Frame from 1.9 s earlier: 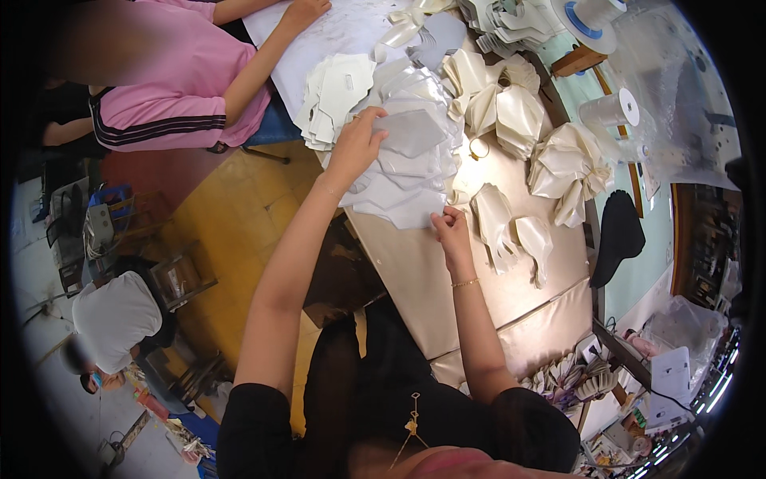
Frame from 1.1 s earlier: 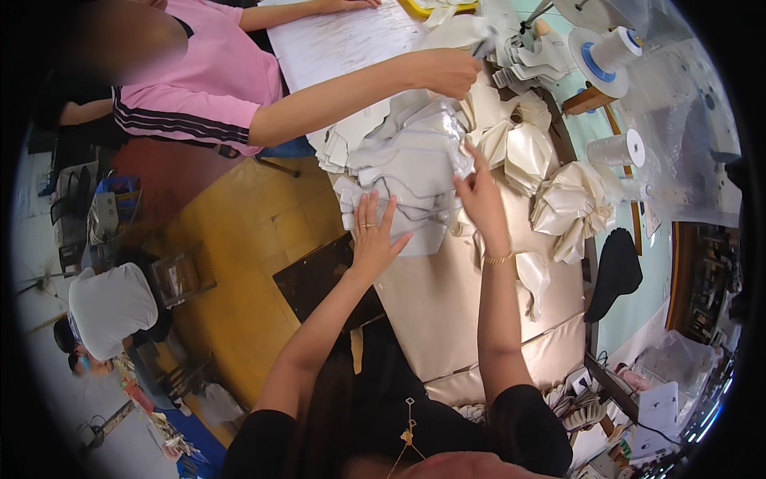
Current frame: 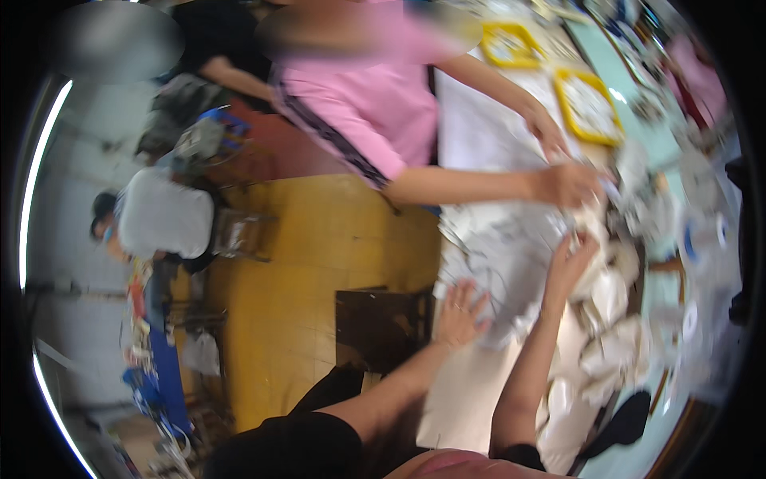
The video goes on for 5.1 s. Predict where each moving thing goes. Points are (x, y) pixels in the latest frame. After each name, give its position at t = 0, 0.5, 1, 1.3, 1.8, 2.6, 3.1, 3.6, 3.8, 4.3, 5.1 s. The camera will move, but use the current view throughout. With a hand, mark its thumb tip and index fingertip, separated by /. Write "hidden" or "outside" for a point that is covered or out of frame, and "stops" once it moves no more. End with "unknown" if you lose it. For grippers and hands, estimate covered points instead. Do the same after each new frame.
stack of white-and-grey shoe cutouts: (467, 219) (467, 219) (467, 219) (467, 219) (483, 201) (475, 212) (482, 215) (483, 209) (493, 213) (492, 211) (471, 202)
right hand: (567, 236)/(577, 230) (517, 244)/(526, 234) (551, 244)/(552, 229) (574, 236)/(576, 224) (510, 197)/(519, 180) (519, 229)/(519, 217) (528, 233)/(527, 213) (516, 207)/(513, 188) (521, 213)/(517, 195) (519, 211)/(507, 178) (494, 196)/(493, 174)

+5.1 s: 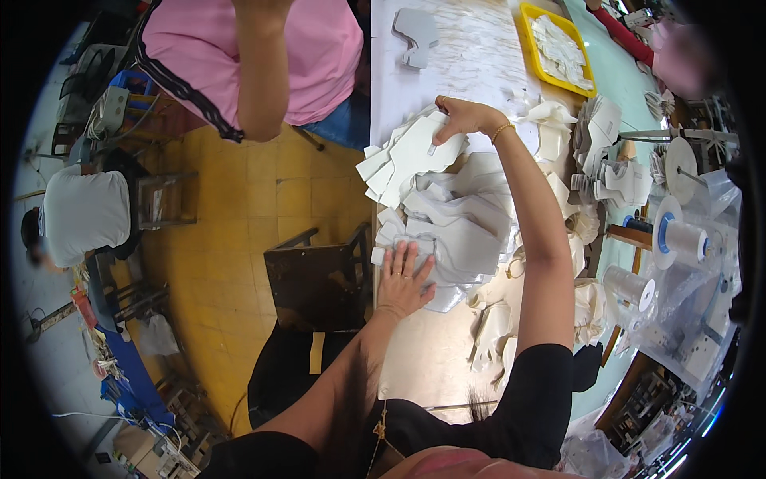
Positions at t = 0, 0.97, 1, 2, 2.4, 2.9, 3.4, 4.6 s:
stack of white-and-grey shoe cutouts: (410, 153) (399, 380) (390, 381) (410, 337) (434, 345) (437, 354) (431, 348) (421, 353)
left hand: (432, 284)/(432, 256) (396, 335)/(407, 280) (388, 336)/(412, 301) (406, 339)/(422, 318) (437, 331)/(429, 302) (440, 326)/(439, 313) (412, 346)/(445, 302) (399, 355)/(438, 333)
right hand: (439, 144)/(436, 115) (437, 401)/(446, 349) (429, 399)/(436, 348) (427, 355)/(449, 330) (429, 351)/(454, 336) (425, 358)/(453, 340) (421, 361)/(452, 347) (410, 370)/(447, 357)

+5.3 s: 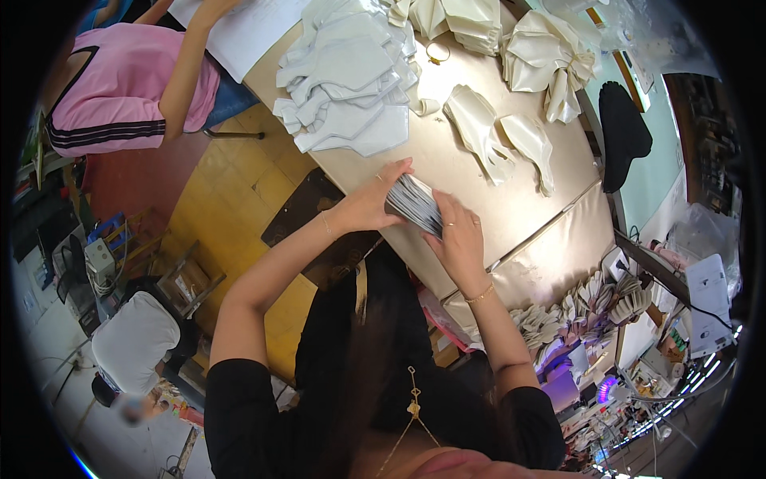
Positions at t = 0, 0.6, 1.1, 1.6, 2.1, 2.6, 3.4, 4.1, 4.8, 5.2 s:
stack of white-and-grey shoe cutouts: (415, 205) (431, 217) (420, 201) (419, 209) (410, 214) (429, 221) (511, 202) stops
bunch of silver shoe cutouts: (351, 66) (351, 66) (351, 66) (351, 66) (351, 66) (351, 66) (351, 66) (348, 85) (358, 120) (360, 121)
left hand: (402, 222)/(408, 159) (414, 220)/(411, 153) (408, 176)/(403, 166) (386, 178)/(379, 175) (377, 188)/(398, 188) (409, 183)/(426, 175) (343, 117)/(339, 105) (335, 91)/(334, 76) (344, 136)/(348, 118) (343, 137)/(347, 122)
right hand: (428, 237)/(441, 188) (427, 232)/(444, 188) (413, 226)/(447, 180) (422, 208)/(460, 177) (417, 231)/(437, 207) (441, 236)/(451, 199) (440, 134)/(444, 117) (360, 86)/(376, 62) (365, 49)/(387, 17) (366, 52)/(387, 16)

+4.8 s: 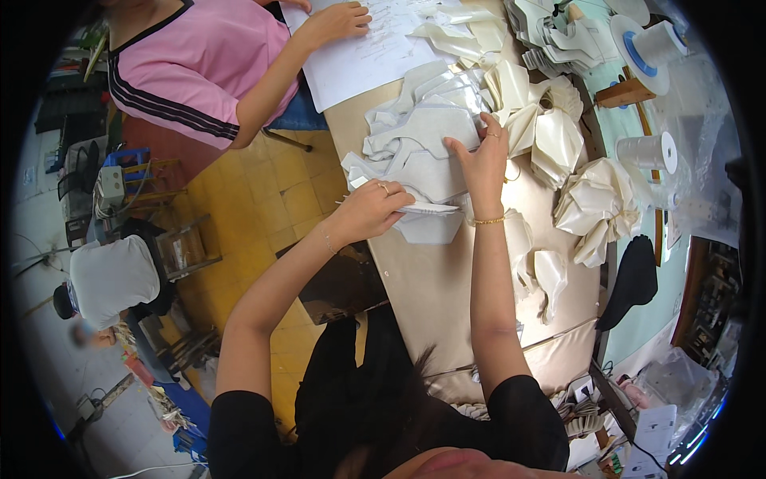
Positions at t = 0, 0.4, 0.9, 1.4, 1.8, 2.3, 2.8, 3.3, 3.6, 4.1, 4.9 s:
bunch of silver shoe cutouts: (416, 206) (417, 207) (415, 210) (378, 202) (387, 208) (390, 214) (402, 229) (413, 229) (401, 244) (408, 243) (401, 259)
silver shoe cutout: (433, 127) (433, 127) (435, 126) (526, 164) (459, 271) (396, 252) (401, 256) (414, 252) (414, 251) (421, 249) (408, 259)
left hand: (399, 216)/(410, 203) (397, 215)/(407, 205) (404, 222)/(401, 202) (371, 211)/(395, 189) (378, 226)/(403, 200) (366, 225)/(391, 189) (377, 234)/(398, 201) (390, 248)/(399, 209) (395, 277)/(394, 232) (403, 275)/(404, 239) (387, 271)/(400, 257)
right hand: (450, 141)/(482, 118) (450, 143)/(483, 117) (451, 144)/(475, 129) (568, 169)/(578, 162) (517, 250)/(531, 205) (470, 231)/(496, 198) (459, 231)/(495, 200) (460, 227)/(477, 195) (418, 252)/(439, 219) (428, 259)/(438, 225) (461, 183)/(486, 170)

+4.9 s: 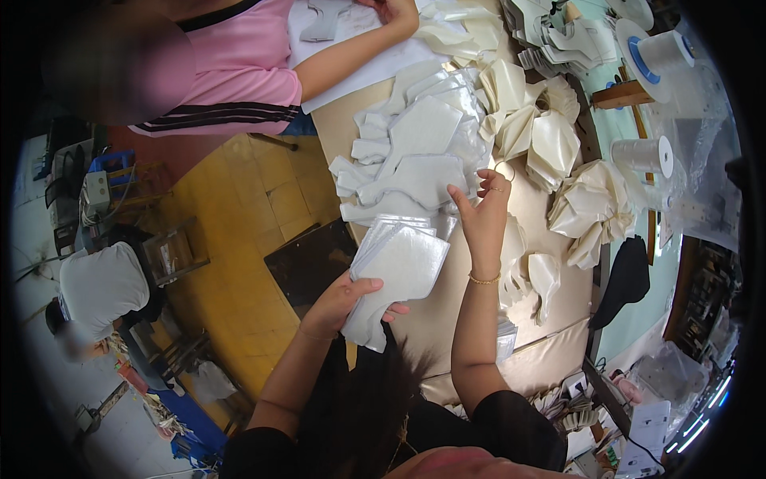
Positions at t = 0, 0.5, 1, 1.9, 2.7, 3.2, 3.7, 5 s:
bunch of silver shoe cutouts: (395, 269) (398, 257) (389, 244) (394, 245) (397, 242) (394, 246) (395, 245) (409, 229)
silver shoe cutout: (402, 271) (407, 260) (399, 250) (404, 253) (407, 245) (403, 250) (404, 248) (414, 230)
left hand: (380, 281)/(393, 265) (387, 278)/(398, 265) (383, 266)/(389, 247) (385, 263)/(390, 235) (389, 255)/(394, 230) (388, 261)/(395, 237) (379, 263)/(388, 244) (391, 259)/(418, 237)
right hand: (454, 188)/(481, 174) (444, 222)/(449, 202) (420, 241)/(429, 199) (427, 240)/(411, 207) (429, 224)/(424, 200) (428, 226)/(417, 210) (442, 203)/(451, 167) unknown

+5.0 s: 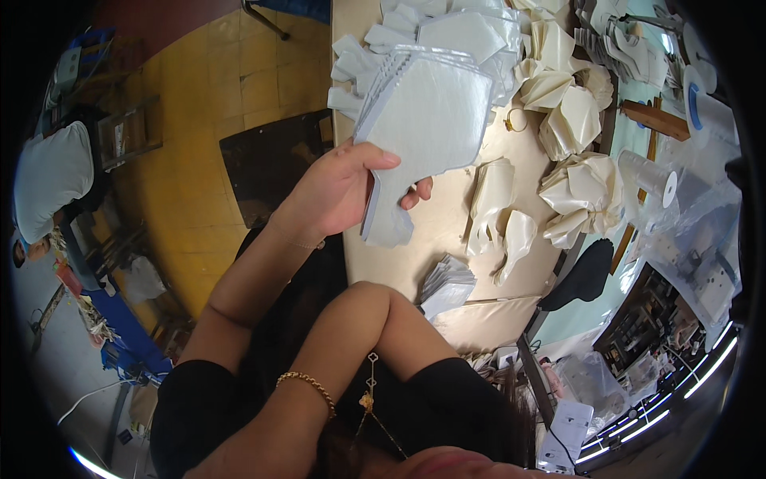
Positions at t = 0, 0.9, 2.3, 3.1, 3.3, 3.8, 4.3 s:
bunch of silver shoe cutouts: (421, 126) (413, 192) (416, 191) (385, 195) (370, 189) (348, 163) (349, 180)
silver shoe cutout: (427, 129) (418, 194) (420, 192) hidden hidden hidden hidden
silver shoe cutout: (458, 38) (458, 38) (445, 54) (394, 200) (373, 192) (351, 165) (353, 181)
silver shoe cutout: (457, 34) (457, 34) (457, 34) (457, 34) (457, 34) (486, 104) (412, 96)
left hand: (390, 153)/(426, 141) (408, 197)/(408, 191) (413, 186)/(408, 185) (380, 185)/(384, 205) (362, 209)/(367, 209) (327, 164)/(347, 190) (329, 207)/(341, 213)

